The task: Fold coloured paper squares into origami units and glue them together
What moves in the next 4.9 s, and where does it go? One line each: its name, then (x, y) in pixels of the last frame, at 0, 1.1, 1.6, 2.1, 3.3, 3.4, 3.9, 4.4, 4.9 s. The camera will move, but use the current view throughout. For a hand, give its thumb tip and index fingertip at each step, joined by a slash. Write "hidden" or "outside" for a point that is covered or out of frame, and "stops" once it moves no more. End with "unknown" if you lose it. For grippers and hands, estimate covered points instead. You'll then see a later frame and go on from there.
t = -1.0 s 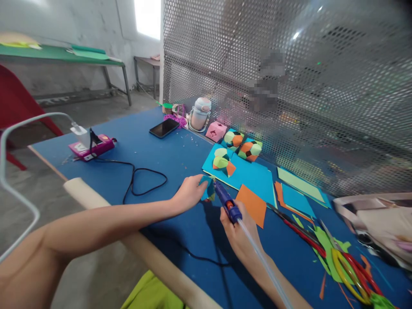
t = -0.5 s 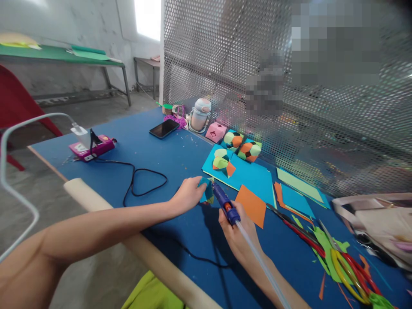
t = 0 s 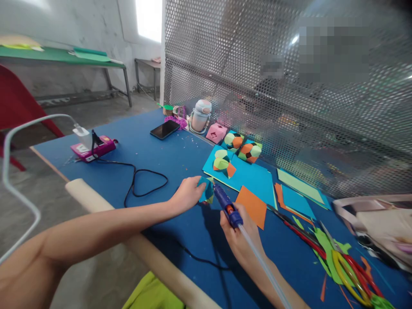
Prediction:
blue and light green origami piece: (207, 191) (207, 193) (207, 191) hidden (234, 238) (234, 238) (228, 237) (228, 240) (227, 242)
dark blue hot glue gun: (227, 206) (225, 207) (228, 206) (228, 198) (232, 198) stops
right hand: (224, 213)/(225, 210) (223, 213)/(224, 210) (225, 213)/(226, 210) (226, 202)/(224, 199) (247, 234)/(246, 234) (247, 234)/(246, 234) (241, 235)/(236, 230) (242, 241)/(231, 230) (240, 237)/(237, 230)

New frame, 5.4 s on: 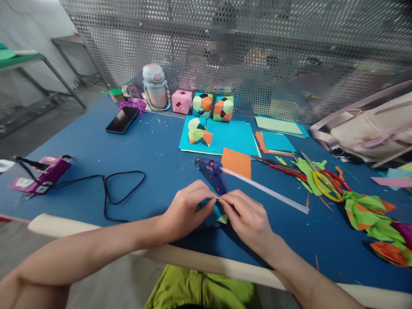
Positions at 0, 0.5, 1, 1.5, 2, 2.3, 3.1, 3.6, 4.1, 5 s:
blue and light green origami piece: (216, 215) (217, 210) (214, 198) (210, 198) (212, 200) (211, 197) (213, 201) (213, 206) (211, 205) (197, 177)
left hand: (215, 200)/(220, 204) (213, 195)/(214, 201) (207, 203)/(205, 194) (207, 189)/(209, 194) (211, 198)/(214, 194) (212, 196)/(211, 192) (214, 194)/(218, 191) (211, 193)/(214, 199) (217, 196)/(215, 198) (200, 171)/(200, 169)
right hand: (225, 203)/(217, 204) (225, 204)/(218, 195) (222, 198)/(221, 193) (217, 204)/(217, 194) (218, 201)/(218, 188) (219, 196)/(221, 203) (223, 195)/(220, 203) (221, 197)/(218, 201) (220, 197)/(219, 202) (210, 179)/(209, 172)

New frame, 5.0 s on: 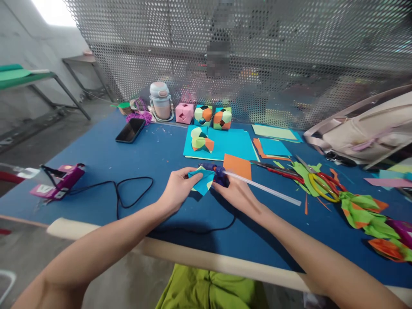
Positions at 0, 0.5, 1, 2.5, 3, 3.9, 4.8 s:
blue and light green origami piece: (203, 180) (200, 178) (199, 182) (200, 183) (200, 182) (207, 191) (216, 212)
dark blue hot glue gun: (218, 173) (235, 178) (218, 190) (221, 191) (228, 189) (221, 177) (221, 177)
left hand: (206, 175)/(205, 174) (202, 173)/(201, 173) (202, 175)/(203, 177) (202, 177)/(204, 179) (202, 176)/(203, 176) (210, 183)/(211, 184) (220, 201)/(221, 202)
right hand: (214, 182)/(213, 176) (225, 187)/(227, 180) (217, 197)/(218, 194) (219, 198)/(220, 196) (222, 193)/(225, 195) (230, 214)/(234, 221) (226, 200)/(225, 204)

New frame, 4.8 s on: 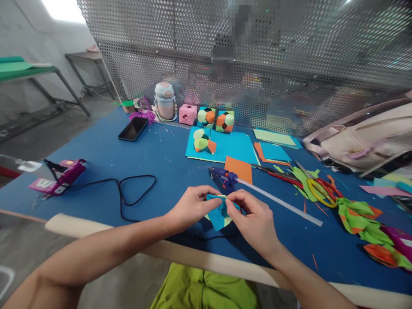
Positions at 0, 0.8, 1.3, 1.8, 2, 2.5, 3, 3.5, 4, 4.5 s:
right hand: (229, 200)/(228, 205) (228, 201)/(225, 203) (232, 207)/(220, 204) (227, 203)/(228, 199) (228, 202)/(226, 194) (228, 201)/(223, 204) (224, 201)/(220, 201) (224, 202)/(222, 199) (225, 200)/(226, 208) (224, 200)/(224, 208)

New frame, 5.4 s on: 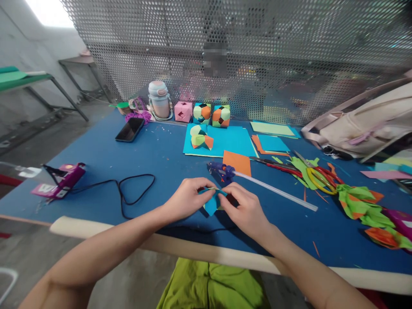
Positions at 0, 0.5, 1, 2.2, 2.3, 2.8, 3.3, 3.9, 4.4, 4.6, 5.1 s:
blue and light green origami piece: (211, 202) (213, 192) (208, 188) (201, 180) stops
dark blue hot glue gun: (221, 173) (221, 173) (221, 173) (228, 189) stops
left hand: (214, 191)/(219, 191) (208, 185)/(212, 189) (209, 179)/(209, 182) (199, 174)/(204, 173) (199, 174)/(204, 174) (200, 174)/(203, 178) stops
right hand: (222, 194)/(220, 197) (222, 192)/(222, 195) (230, 189)/(233, 200) (220, 194)/(224, 196) stops

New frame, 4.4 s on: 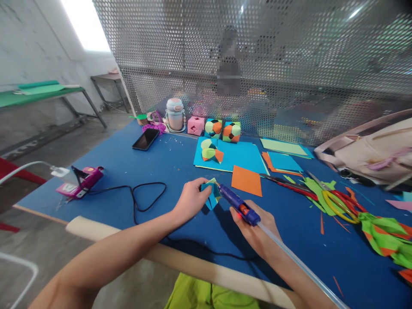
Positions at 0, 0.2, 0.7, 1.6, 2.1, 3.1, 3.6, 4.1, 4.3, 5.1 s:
blue and light green origami piece: (211, 193) (211, 193) (212, 195) (212, 195) (212, 195) (213, 195) (222, 211) (228, 221) stops
dark blue hot glue gun: (240, 206) (240, 205) (238, 206) (239, 205) (238, 204) (233, 189) stops
left hand: (210, 186)/(214, 189) (210, 186)/(214, 189) (210, 188)/(214, 192) (210, 187)/(213, 190) (209, 188)/(214, 191) (217, 188)/(216, 189) (223, 200)/(224, 205) (227, 207)/(227, 207) (225, 206)/(225, 208) (228, 208)/(229, 210)
right hand: (233, 210)/(237, 213) (233, 210)/(236, 214) (232, 211)/(236, 214) (233, 209)/(237, 214) (233, 210)/(238, 214) (229, 192)/(228, 190) (237, 219)/(237, 212) (234, 211)/(233, 216) (235, 211)/(232, 212) (242, 214)/(232, 216)

